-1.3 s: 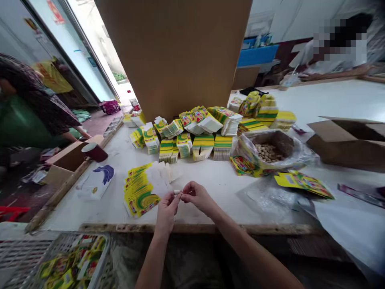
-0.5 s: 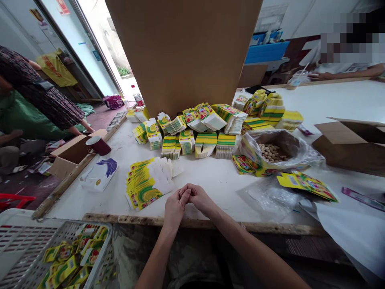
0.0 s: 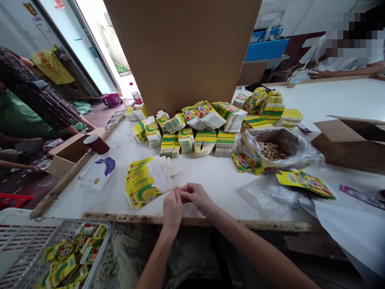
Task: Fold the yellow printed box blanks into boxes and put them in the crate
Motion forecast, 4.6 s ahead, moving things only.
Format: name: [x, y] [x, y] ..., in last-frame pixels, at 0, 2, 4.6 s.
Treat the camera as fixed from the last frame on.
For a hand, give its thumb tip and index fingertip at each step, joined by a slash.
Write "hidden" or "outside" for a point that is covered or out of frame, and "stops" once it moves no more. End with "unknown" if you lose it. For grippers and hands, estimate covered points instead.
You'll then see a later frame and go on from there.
right hand: [178, 191]/[180, 193] [184, 190]/[183, 188] [155, 193]/[156, 186]

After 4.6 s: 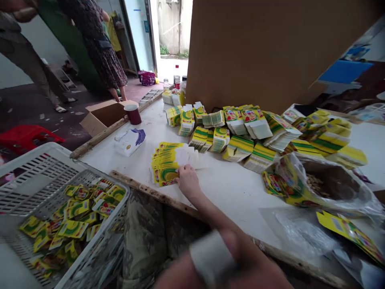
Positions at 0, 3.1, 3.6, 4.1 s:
yellow printed box blank: [173, 174] [182, 206] [175, 209] hidden

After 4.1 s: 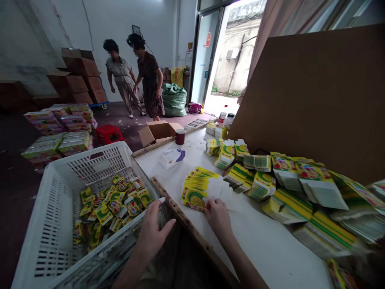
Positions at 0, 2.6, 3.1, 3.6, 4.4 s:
yellow printed box blank: [201, 199] [205, 239] [202, 245] [193, 240] hidden
left hand: [169, 215]/[162, 201] [210, 263]/[207, 227] [207, 274]/[201, 228] [196, 265]/[191, 221] [157, 212]/[151, 198]

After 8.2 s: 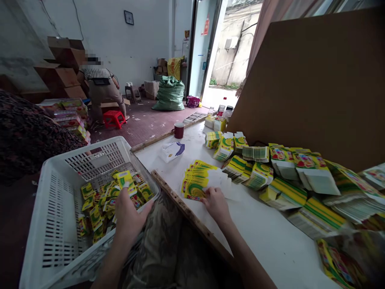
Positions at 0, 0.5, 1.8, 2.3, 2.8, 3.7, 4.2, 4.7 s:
yellow printed box blank: [200, 190] [196, 195] [209, 232] [200, 234] [201, 238] [164, 199] hidden hidden
yellow printed box blank: hidden hidden [199, 192] [199, 192] [199, 192] [199, 192] [199, 191] [173, 217]
left hand: [151, 197]/[132, 185] [183, 226]/[186, 199] [216, 266]/[205, 218] [209, 255]/[202, 217] [204, 264]/[199, 220] [170, 207]/[156, 189] [190, 222]/[186, 212] [166, 205]/[183, 206]
right hand: [205, 197]/[205, 195] [197, 207]/[205, 209] [219, 223]/[216, 209] unknown

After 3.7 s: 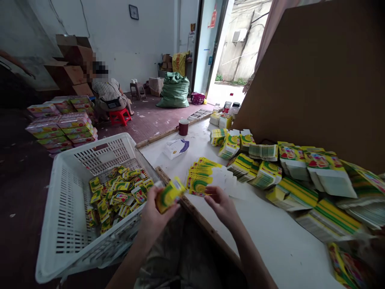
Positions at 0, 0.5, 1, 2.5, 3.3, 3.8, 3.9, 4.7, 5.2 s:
yellow printed box blank: [205, 186] [205, 188] [179, 212] [210, 224] [203, 220] [202, 222] [202, 221] [199, 217] hidden
left hand: [176, 203]/[162, 185] [196, 218]/[192, 208] [172, 200]/[189, 202] [216, 254]/[207, 214] [200, 236]/[198, 210] [199, 234]/[198, 209] [198, 233]/[195, 207] [198, 226]/[196, 209] [169, 201]/[157, 187]
right hand: [206, 195]/[207, 190] [210, 194]/[211, 195] [188, 230]/[198, 236] [220, 229]/[239, 201] [211, 230]/[206, 214] [211, 228]/[205, 216] [208, 226]/[207, 208] [210, 208]/[206, 199] [209, 195]/[209, 193]

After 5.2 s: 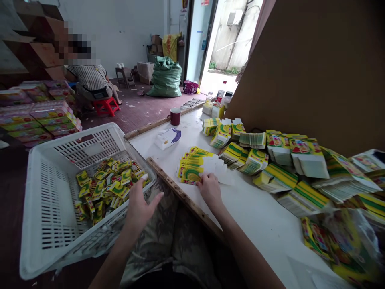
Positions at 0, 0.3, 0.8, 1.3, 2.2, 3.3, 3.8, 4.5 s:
yellow printed box blank: [196, 174] [195, 175] [191, 178] [179, 198] [186, 209] [193, 214] [188, 213] hidden
left hand: [158, 190]/[146, 177] [172, 199]/[168, 185] [183, 211]/[182, 190] [165, 195]/[182, 189] [179, 193]/[182, 192] [199, 237]/[195, 201] [191, 232]/[187, 200] [159, 186]/[161, 184]
right hand: [199, 182]/[199, 180] [198, 183]/[199, 178] [192, 189]/[200, 192] [181, 213]/[188, 204] [192, 212]/[192, 219] [196, 219]/[193, 198] [200, 218]/[192, 212] [199, 180]/[200, 177]

